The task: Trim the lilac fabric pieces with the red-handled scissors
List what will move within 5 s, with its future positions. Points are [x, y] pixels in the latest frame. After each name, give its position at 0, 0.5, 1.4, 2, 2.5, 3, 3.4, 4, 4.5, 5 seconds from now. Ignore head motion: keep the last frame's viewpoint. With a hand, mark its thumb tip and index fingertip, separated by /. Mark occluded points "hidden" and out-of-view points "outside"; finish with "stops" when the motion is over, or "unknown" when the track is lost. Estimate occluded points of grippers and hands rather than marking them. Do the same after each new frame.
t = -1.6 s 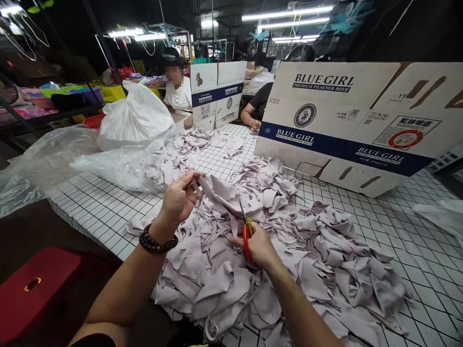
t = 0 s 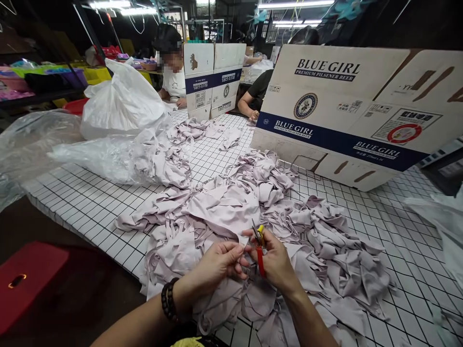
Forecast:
red and yellow handled scissors: [259, 246] [255, 234] [270, 259] [271, 263] [271, 262] [250, 232] [308, 225] [295, 236] [288, 231] [261, 227]
lilac fabric piece: [230, 214] [226, 207] [226, 211] [226, 212] [226, 212] [221, 211] [229, 255] [221, 110] [223, 133] [223, 133]
lilac fabric piece: hidden hidden hidden hidden hidden hidden hidden hidden [257, 238] [241, 227]
left hand: [246, 246]/[251, 251] [239, 232]/[242, 244] [244, 238]/[246, 251] [246, 239]/[246, 254] [246, 241]/[245, 254] [240, 235]/[245, 242] [223, 237]/[220, 246] [256, 115]/[257, 124] [229, 191]/[227, 201] [208, 304]/[202, 298]
right hand: [246, 247]/[247, 236] [237, 235]/[243, 234] [258, 256]/[270, 259] [260, 257]/[281, 268] [265, 259]/[286, 270] [244, 237]/[253, 230] [279, 225]/[283, 232] [275, 229]/[281, 239] [267, 229]/[275, 237] [248, 234]/[252, 230]

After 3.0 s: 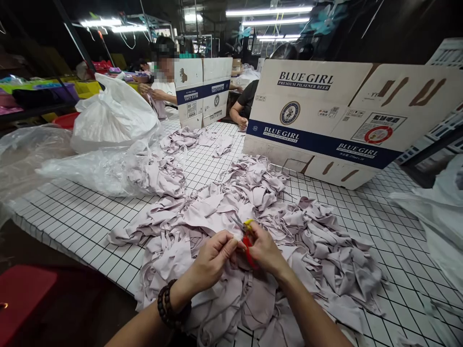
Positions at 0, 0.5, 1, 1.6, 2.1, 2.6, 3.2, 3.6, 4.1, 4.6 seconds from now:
red and yellow handled scissors: [246, 237] [298, 226] [289, 239] [282, 234] [256, 232] [253, 229] [279, 248] [291, 254] [279, 272] [279, 276]
lilac fabric piece: [217, 218] [226, 262] [212, 121] [216, 142] stops
lilac fabric piece: hidden hidden hidden [253, 243] [237, 232] [238, 232] [253, 236] [255, 235] [254, 231] [253, 232]
left hand: [235, 241]/[241, 248] [217, 244]/[215, 253] [245, 124]/[247, 132] [222, 198]/[221, 208] [206, 315]/[200, 309] [244, 241]/[236, 249] [253, 246]/[259, 254] [253, 242]/[260, 256] [257, 244]/[256, 261] [254, 249]/[254, 267]
right hand: [240, 243]/[249, 236] [271, 228]/[276, 235] [270, 233]/[277, 242] [262, 233]/[270, 241] [244, 240]/[248, 235] [248, 232]/[247, 229] [258, 250]/[264, 243] [268, 251]/[271, 246] [263, 271]/[283, 276] [265, 271]/[285, 280]

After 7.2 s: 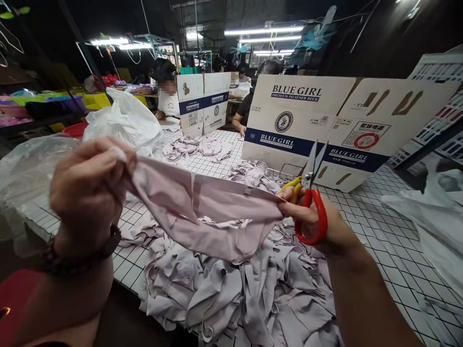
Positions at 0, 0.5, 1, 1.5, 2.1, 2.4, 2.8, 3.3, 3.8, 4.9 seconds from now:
red and yellow handled scissors: [307, 193] [274, 230] [242, 224] [248, 241] [260, 243] [276, 262] [270, 269] [270, 267] [270, 267] [269, 273]
lilac fabric piece: [210, 212] [233, 215] [222, 218] [221, 222] [235, 223] stops
left hand: [123, 153]/[120, 185] [202, 199]/[201, 202] [220, 236]/[215, 239] [226, 251]/[225, 255] [237, 245]/[243, 255] [241, 241]/[247, 252] [245, 244]/[246, 259] [243, 246]/[244, 259] [244, 249]/[246, 260] [242, 249]/[247, 262]
right hand: [276, 206]/[283, 200] [263, 233]/[266, 229] [238, 228]/[240, 227] [232, 248]/[237, 240] [238, 245]/[248, 243] [252, 259]/[265, 258] [260, 265]/[273, 269] [261, 263]/[276, 269] [261, 264]/[271, 268] [260, 273]/[277, 279]

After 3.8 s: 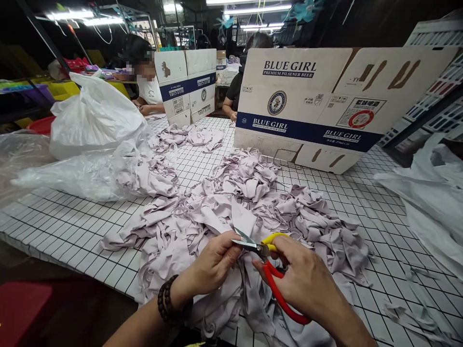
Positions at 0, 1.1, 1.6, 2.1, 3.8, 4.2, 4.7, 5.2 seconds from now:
red and yellow handled scissors: [269, 260] [268, 266] [266, 265] [276, 253] [253, 231] [240, 226] [259, 218] [268, 218]
lilac fabric piece: [234, 217] [233, 218] [232, 218] [234, 220] [204, 141] stops
lilac fabric piece: hidden hidden hidden hidden [232, 229] [234, 246] [244, 240] [248, 239]
left hand: [242, 246]/[244, 256] [240, 247]/[246, 258] [239, 246]/[244, 258] [238, 245]/[246, 256] [222, 305]/[217, 319] [233, 286]/[222, 292] [233, 238]/[239, 249] [237, 244]/[242, 252]
right hand: [260, 258]/[271, 261] [259, 267]/[278, 272] [255, 263]/[275, 273] [255, 254]/[274, 259] [235, 233]/[243, 235] [237, 233]/[239, 228] [241, 222]/[250, 222] [249, 222]/[257, 220]

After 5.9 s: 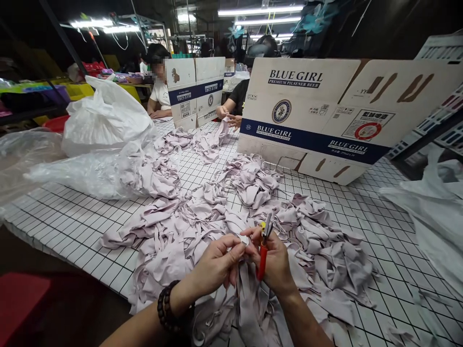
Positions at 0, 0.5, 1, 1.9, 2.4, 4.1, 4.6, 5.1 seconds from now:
red and yellow handled scissors: [264, 245] [263, 245] [264, 239] [272, 265] [274, 267] [277, 251] [322, 223] [239, 237]
lilac fabric piece: [246, 265] [242, 262] [246, 263] [247, 266] [247, 268] [245, 265] [254, 237] [220, 255]
left hand: [245, 244]/[251, 255] [239, 236]/[249, 248] [243, 236]/[248, 246] [245, 245]/[248, 255] [244, 243]/[244, 256] [239, 242]/[241, 256] [197, 274]/[195, 295] [202, 233]/[203, 245]
right hand: [241, 242]/[253, 241] [240, 243]/[255, 243] [242, 237]/[255, 240] [262, 264]/[276, 264] [263, 263]/[277, 265] [254, 251]/[265, 253] [297, 217]/[303, 227] [233, 243]/[240, 240]

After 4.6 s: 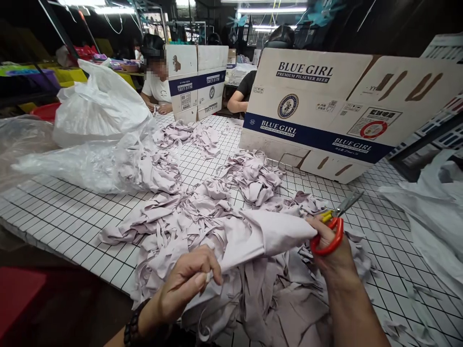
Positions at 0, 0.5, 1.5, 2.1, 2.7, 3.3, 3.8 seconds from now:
red and yellow handled scissors: [332, 223] [245, 235] [292, 247] [275, 258] [274, 248] [277, 274] [276, 275]
lilac fabric piece: [264, 236] [227, 253] [259, 257] [254, 268] [251, 277] [252, 280] [249, 281]
left hand: [210, 275]/[207, 295] [209, 231]/[209, 243] [244, 256]/[236, 274] [262, 248]/[270, 258] [242, 244]/[250, 258] [251, 249]/[252, 264] [250, 251]/[250, 267]
right hand: [306, 216]/[312, 226] [239, 240]/[246, 238] [279, 240]/[283, 234] [256, 255]/[256, 244] [249, 247]/[254, 245] [261, 269]/[280, 276] [259, 269]/[284, 279]

